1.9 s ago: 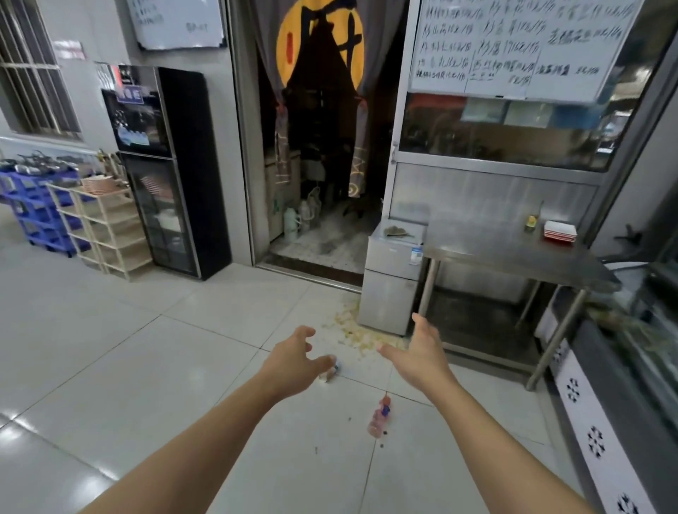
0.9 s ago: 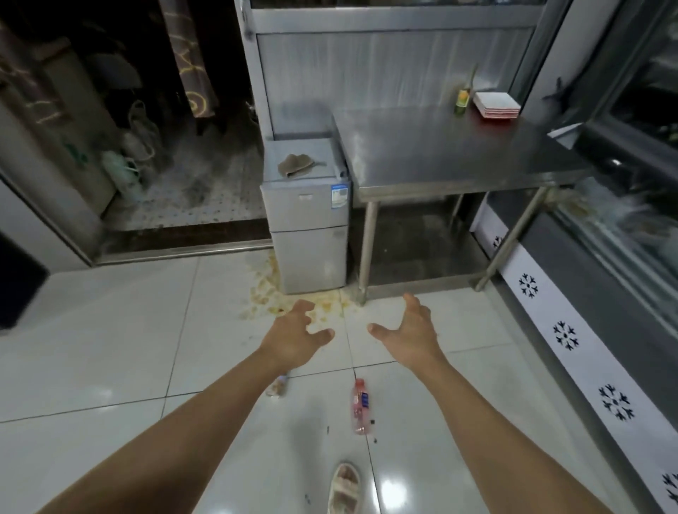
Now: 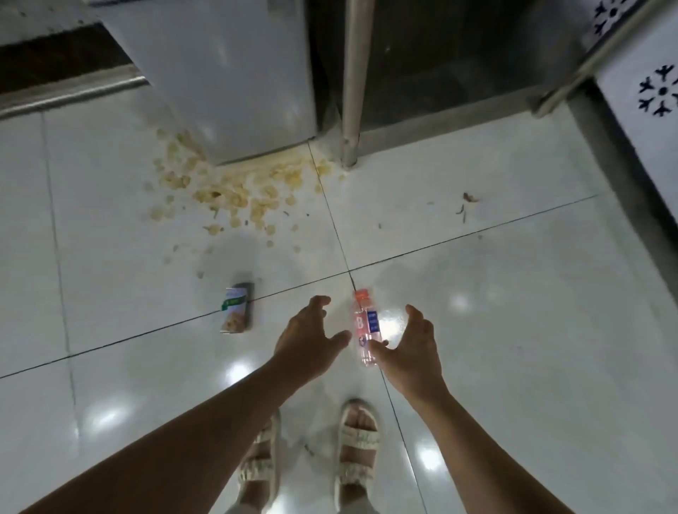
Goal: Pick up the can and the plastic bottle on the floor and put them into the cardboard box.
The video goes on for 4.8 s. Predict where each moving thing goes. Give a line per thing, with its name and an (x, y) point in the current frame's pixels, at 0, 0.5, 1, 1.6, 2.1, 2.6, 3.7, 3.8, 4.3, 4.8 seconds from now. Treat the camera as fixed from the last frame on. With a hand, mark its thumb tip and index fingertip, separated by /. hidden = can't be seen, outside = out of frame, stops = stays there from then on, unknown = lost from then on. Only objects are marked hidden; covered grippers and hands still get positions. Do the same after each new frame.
white and green food can: (235, 309) (235, 309) (235, 309) (236, 305) (234, 295) (159, 204) hidden hidden hidden hidden
pink plastic bottle: (368, 326) (368, 326) (337, 317) (281, 307) (294, 294) (290, 223) hidden hidden hidden hidden
left hand: (350, 330)/(329, 296) (334, 331)/(323, 308) (291, 320)/(277, 301) (241, 311)/(214, 306) (240, 309)/(218, 305) (159, 229)/(122, 222) unknown
right hand: (368, 337)/(408, 303) (354, 329)/(383, 313) (324, 326)/(346, 310) (265, 319)/(285, 300) (275, 305)/(299, 285) (251, 241)/(297, 209) unknown

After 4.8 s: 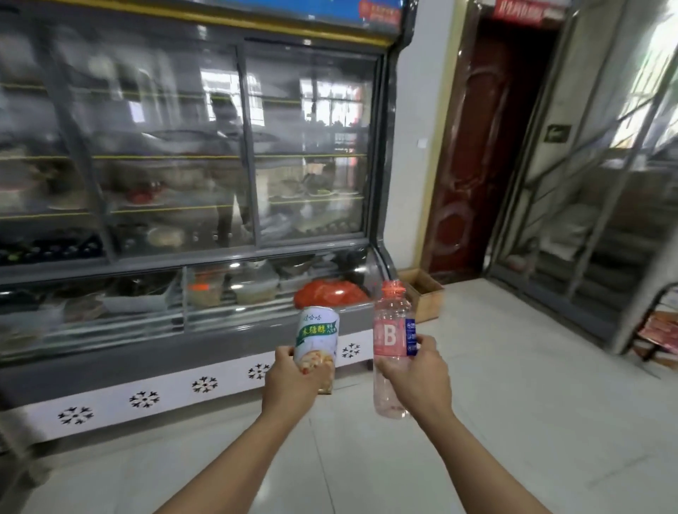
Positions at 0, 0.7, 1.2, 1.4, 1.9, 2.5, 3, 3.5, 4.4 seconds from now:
white and green food can: (317, 348) (526, 303) (577, 270) (600, 265) (637, 248) (634, 221) (600, 208) (551, 200) (495, 195)
pink plastic bottle: (394, 348) (610, 322) (652, 288) (669, 282) outside outside (632, 209) (573, 198) (496, 191)
left hand: (326, 362)/(300, 353) (532, 315)/(505, 303) (579, 280)/(559, 272) (604, 275)/(584, 267) (641, 256)/(620, 250) (637, 227)/(620, 224) (601, 213)/(589, 212) (552, 204)/(542, 204) (496, 198)/(491, 200)
right hand: (376, 357)/(410, 336) (591, 325)/(628, 318) (632, 289)/(669, 287) (650, 282)/outside outside (668, 230)/outside (627, 211)/(635, 208) (571, 200)/(575, 196) (498, 193)/(494, 190)

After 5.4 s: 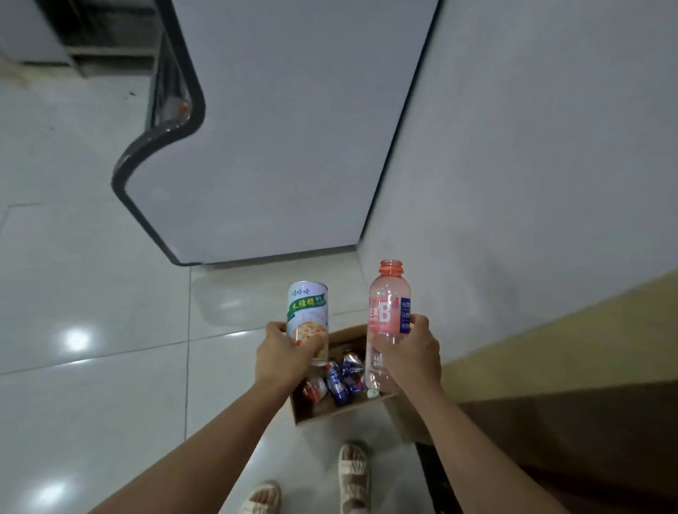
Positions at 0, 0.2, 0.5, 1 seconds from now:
white and green food can: (308, 321) (316, 331) (331, 356) (324, 368)
pink plastic bottle: (388, 325) (383, 330) (375, 350) (355, 368)
left hand: (321, 335)/(293, 328) (327, 341)/(303, 341) (342, 363)/(321, 364) (331, 374)/(315, 373)
right hand: (369, 331)/(403, 317) (368, 339)/(394, 322) (363, 359)/(381, 347) (347, 371)/(360, 362)

